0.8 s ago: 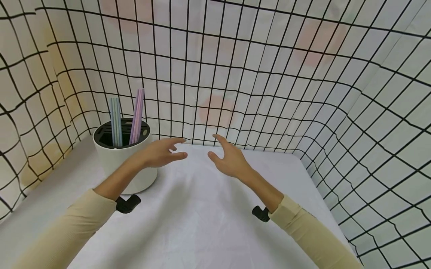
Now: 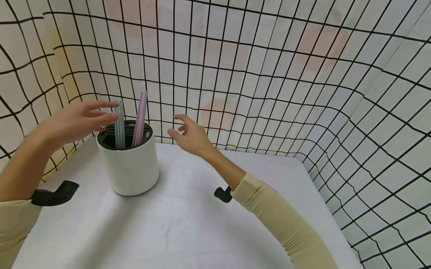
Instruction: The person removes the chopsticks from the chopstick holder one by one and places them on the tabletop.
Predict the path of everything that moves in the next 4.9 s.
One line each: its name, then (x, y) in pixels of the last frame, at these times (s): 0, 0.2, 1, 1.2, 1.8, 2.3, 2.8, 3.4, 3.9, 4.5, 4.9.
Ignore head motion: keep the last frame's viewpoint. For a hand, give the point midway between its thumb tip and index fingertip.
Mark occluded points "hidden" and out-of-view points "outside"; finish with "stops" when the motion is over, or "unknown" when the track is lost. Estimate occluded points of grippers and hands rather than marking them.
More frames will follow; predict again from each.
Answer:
white chopstick holder with black top: (129, 159) (129, 159) (129, 159) (129, 159) (129, 159) (129, 159) (135, 160) (158, 162) (185, 165) (206, 167) (206, 167)
left hand: (124, 110) (110, 109) (109, 126) (108, 127) (108, 128) (109, 128) (116, 130) (142, 132) (170, 136) (192, 138) (193, 139)
right hand: (174, 124) (169, 124) (159, 129) (155, 129) (153, 131) (153, 131) (160, 132) (182, 135) (209, 139) (231, 142) (232, 142)

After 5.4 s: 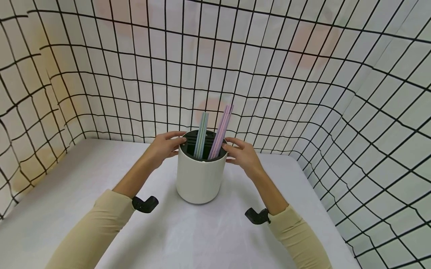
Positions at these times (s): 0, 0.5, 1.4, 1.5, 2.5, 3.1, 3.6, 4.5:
purple chopstick: hidden hidden hidden hidden (223, 131) (225, 126) (234, 112) (264, 122)
right hand: (226, 142) (226, 142) (230, 134) (229, 133) (225, 137) (226, 132) (235, 112) (269, 114)

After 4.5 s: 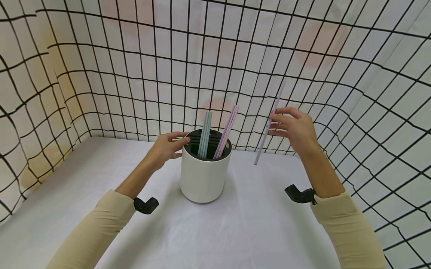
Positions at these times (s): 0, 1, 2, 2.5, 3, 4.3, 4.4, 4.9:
purple chopstick: (269, 122) (289, 173) (296, 192) stops
right hand: (274, 114) (290, 163) (294, 180) (296, 184) (296, 186) (279, 163) (274, 159) (254, 143)

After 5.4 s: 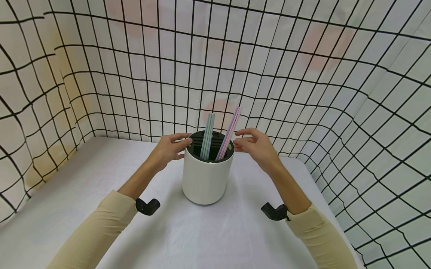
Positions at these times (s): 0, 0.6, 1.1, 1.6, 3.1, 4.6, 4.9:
pink chopstick: hidden (229, 134) (229, 133) (236, 126) (278, 148) (297, 197) (298, 200)
right hand: (239, 137) (232, 139) (232, 140) (237, 130) (282, 140) (297, 184) (296, 187)

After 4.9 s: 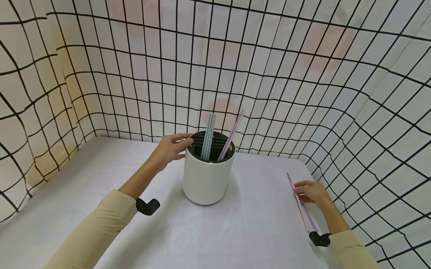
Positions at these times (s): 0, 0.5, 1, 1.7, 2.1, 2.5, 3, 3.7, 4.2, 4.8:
pink chopstick: hidden hidden hidden hidden hidden hidden hidden (232, 136) (232, 134) (242, 127)
right hand: (297, 188) (296, 189) (297, 189) (299, 189) (292, 179) (274, 157) (248, 141) (234, 141) (235, 138) (248, 123)

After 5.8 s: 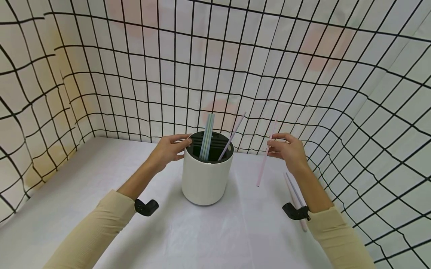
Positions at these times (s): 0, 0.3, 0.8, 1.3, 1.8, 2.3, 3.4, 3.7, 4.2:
pink chopstick: (267, 152) (271, 167) (279, 182) (288, 195) (291, 202) (291, 202) (291, 203) (291, 203) hidden
right hand: (272, 139) (274, 151) (279, 167) (287, 180) (290, 188) (291, 188) (283, 175) (272, 161) (248, 144)

